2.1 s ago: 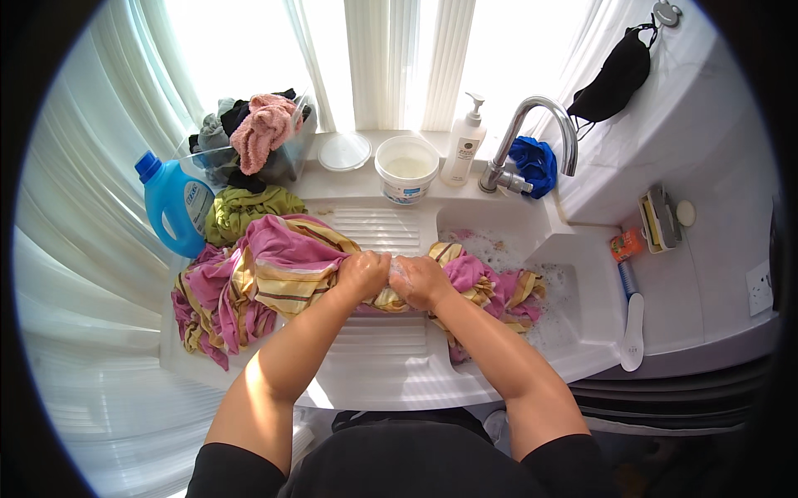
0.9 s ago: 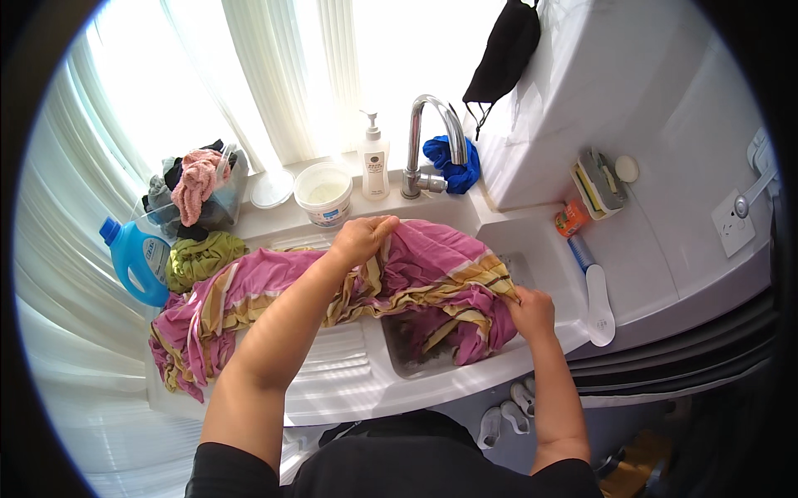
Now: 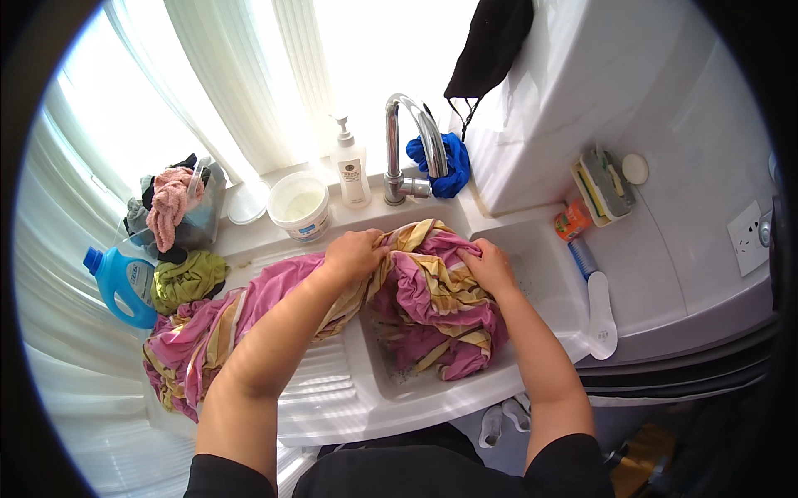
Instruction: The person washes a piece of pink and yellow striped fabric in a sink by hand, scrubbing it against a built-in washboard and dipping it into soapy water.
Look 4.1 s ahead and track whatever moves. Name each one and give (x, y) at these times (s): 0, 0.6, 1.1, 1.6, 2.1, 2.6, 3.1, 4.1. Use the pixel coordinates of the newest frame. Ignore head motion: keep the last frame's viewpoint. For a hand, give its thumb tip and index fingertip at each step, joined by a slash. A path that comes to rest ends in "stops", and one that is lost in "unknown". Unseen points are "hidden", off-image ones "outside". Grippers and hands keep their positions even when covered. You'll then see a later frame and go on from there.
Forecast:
pink and yellow striped fabric: (343, 289) (345, 311) (340, 296) (328, 304) (282, 314) (263, 337) (259, 344) (265, 345)
left hand: (386, 253)/(379, 243) (413, 283)/(412, 260) (387, 291)/(387, 260) (372, 307)/(370, 284) (232, 351)/(230, 320) (268, 306)/(248, 269) (292, 337)/(282, 339) (295, 343)/(278, 332)
right hand: (455, 256)/(466, 250) (410, 305)/(413, 285) (412, 297)/(415, 261) (423, 297)/(430, 245) (328, 296)/(324, 271) (285, 288)/(300, 255) (299, 340)/(307, 329) (307, 362)/(309, 331)

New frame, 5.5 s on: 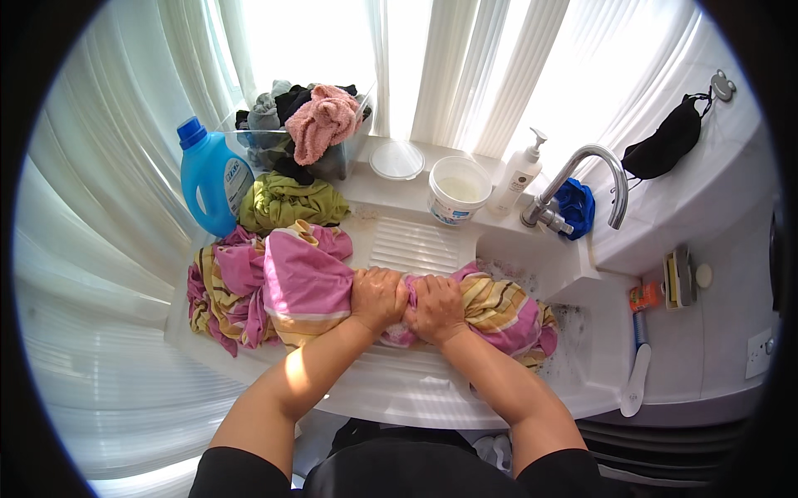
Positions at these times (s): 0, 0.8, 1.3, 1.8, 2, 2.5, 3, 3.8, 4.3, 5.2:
pink and yellow striped fabric: (355, 296) (356, 282) (361, 286) (365, 291) (361, 286) (363, 286) (362, 306) (383, 306) (403, 308) (396, 311)
left hand: (406, 285)/(398, 285) (403, 260)/(400, 253) (413, 256)/(400, 254) (409, 261)/(398, 257) (408, 267)/(391, 258) (413, 265)/(401, 254) (422, 318)/(405, 303) (401, 298)/(392, 299) (397, 285)/(379, 273) (455, 326)/(441, 266)
right hand: (402, 308)/(416, 289) (414, 272)/(422, 264) (411, 285)/(425, 271) (415, 278)/(431, 262) (417, 280)/(423, 266) (409, 293)/(424, 267) (415, 327)/(421, 305) (435, 332)/(452, 277) (495, 346)/(525, 299) (458, 292)/(460, 287)

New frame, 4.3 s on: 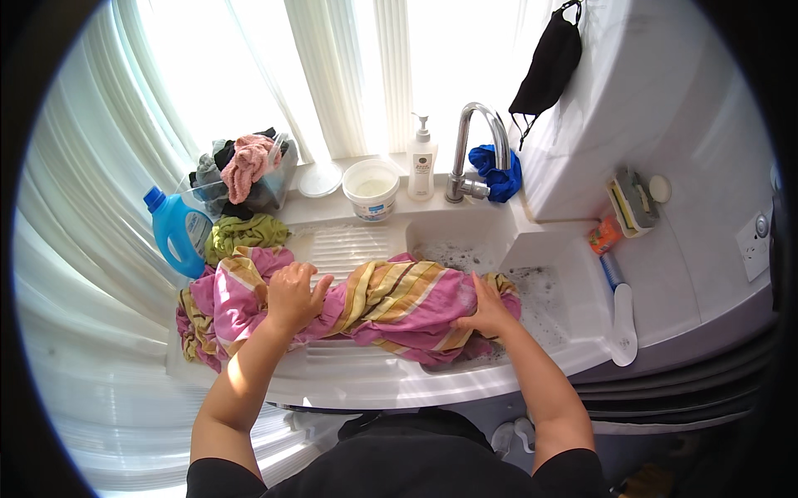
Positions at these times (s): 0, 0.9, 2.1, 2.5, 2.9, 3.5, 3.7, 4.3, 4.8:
pink and yellow striped fabric: (347, 305) (337, 308) (350, 312) (317, 289) (305, 299) (309, 296) (299, 303) (301, 297) (298, 316)
left hand: (330, 284)/(314, 278) (396, 311)/(367, 259) (378, 338)/(370, 268) (289, 297)/(283, 254) (317, 302)/(315, 274) (337, 240)/(318, 233) (345, 286)/(329, 270) (323, 264)/(311, 255) (350, 283)/(341, 288)
right hand: (453, 325)/(475, 273) (391, 279)/(394, 274) (442, 313)/(440, 292) (407, 243)/(414, 232) (371, 296)/(374, 272) (333, 274)/(366, 227) (351, 310)/(371, 242) (335, 287)/(343, 248) (354, 297)/(360, 283)

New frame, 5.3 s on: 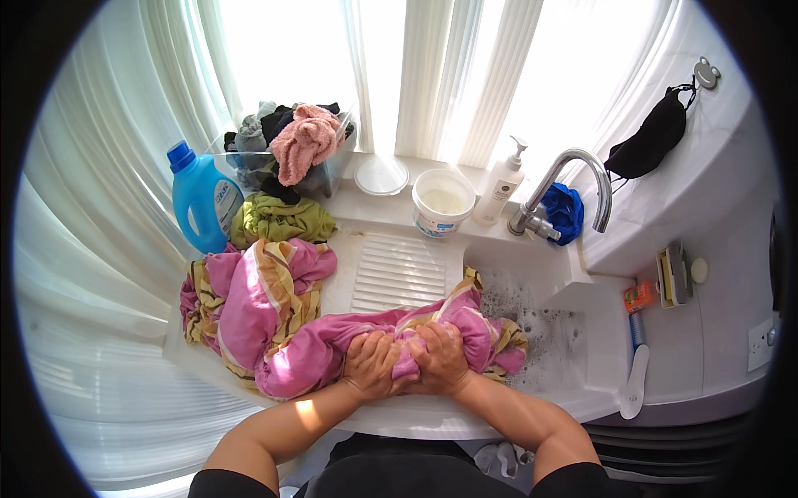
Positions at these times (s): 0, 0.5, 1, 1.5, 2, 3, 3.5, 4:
pink and yellow striped fabric: (334, 334) (335, 337) (333, 333) (332, 306) (333, 298) (337, 293) (335, 323) (325, 342)
left hand: (416, 360)/(397, 332) (402, 375)/(389, 364) (409, 353)/(382, 336) (401, 308)/(389, 293) (399, 284)/(390, 271) (407, 262)/(395, 268) (410, 337)/(405, 326) (401, 361)/(379, 349)
right hand: (400, 367)/(409, 328) (409, 375)/(411, 342) (408, 376)/(416, 326) (404, 332)/(412, 293) (409, 289)/(416, 281) (407, 289)/(421, 278) (417, 331)/(423, 323) (419, 363)/(433, 345)

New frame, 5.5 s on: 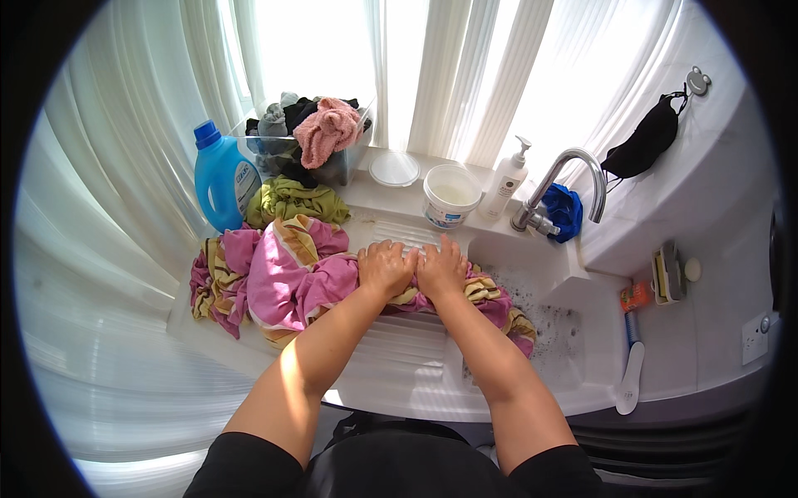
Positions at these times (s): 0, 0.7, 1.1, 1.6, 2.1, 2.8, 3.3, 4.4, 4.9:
pink and yellow striped fabric: (343, 280) (346, 288) (348, 279) (345, 306) (347, 317) (370, 291) (380, 303) (344, 282) (332, 270)
left hand: (412, 265)/(398, 264) (420, 291)/(408, 274) (415, 271)/(402, 274) (418, 318)/(407, 309) (420, 361)/(413, 322) (416, 284)/(409, 282) (454, 342)/(470, 286) (315, 239)/(296, 224) (305, 333)/(319, 321)
right hand: (417, 264)/(423, 263) (417, 304)/(425, 282) (408, 288)/(424, 281) (409, 330)/(419, 309) (412, 372)/(423, 335) (440, 291)/(438, 285) (484, 354)/(488, 312) (398, 300)/(409, 282) (396, 314)/(403, 263)

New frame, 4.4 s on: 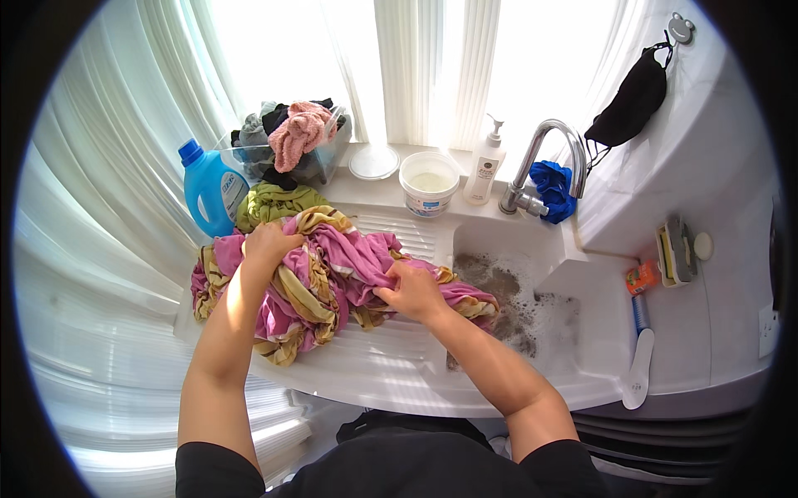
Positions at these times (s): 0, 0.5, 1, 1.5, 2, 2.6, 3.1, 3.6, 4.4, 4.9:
pink and yellow striped fabric: (327, 276) (314, 265) (307, 275) (313, 303) (313, 294) (314, 295) (313, 293) (316, 288) (340, 279) (340, 283)
left hand: (297, 237)/(281, 223) (292, 327)/(303, 315) (363, 255)/(353, 227) (385, 325)/(377, 309) (394, 324)/(387, 286) (395, 302)/(387, 296) (394, 315)/(385, 294) (388, 313)/(384, 290) (362, 259)/(340, 251) (356, 260)/(336, 238)
right hand: (380, 292)/(391, 273) (383, 306)/(383, 254) (373, 236)/(395, 220) (380, 345)/(393, 315) (383, 364)/(391, 300) (394, 316)/(398, 307) (388, 349)/(396, 307) (390, 339)/(398, 309) (488, 288)/(503, 295) (484, 283)/(485, 279)

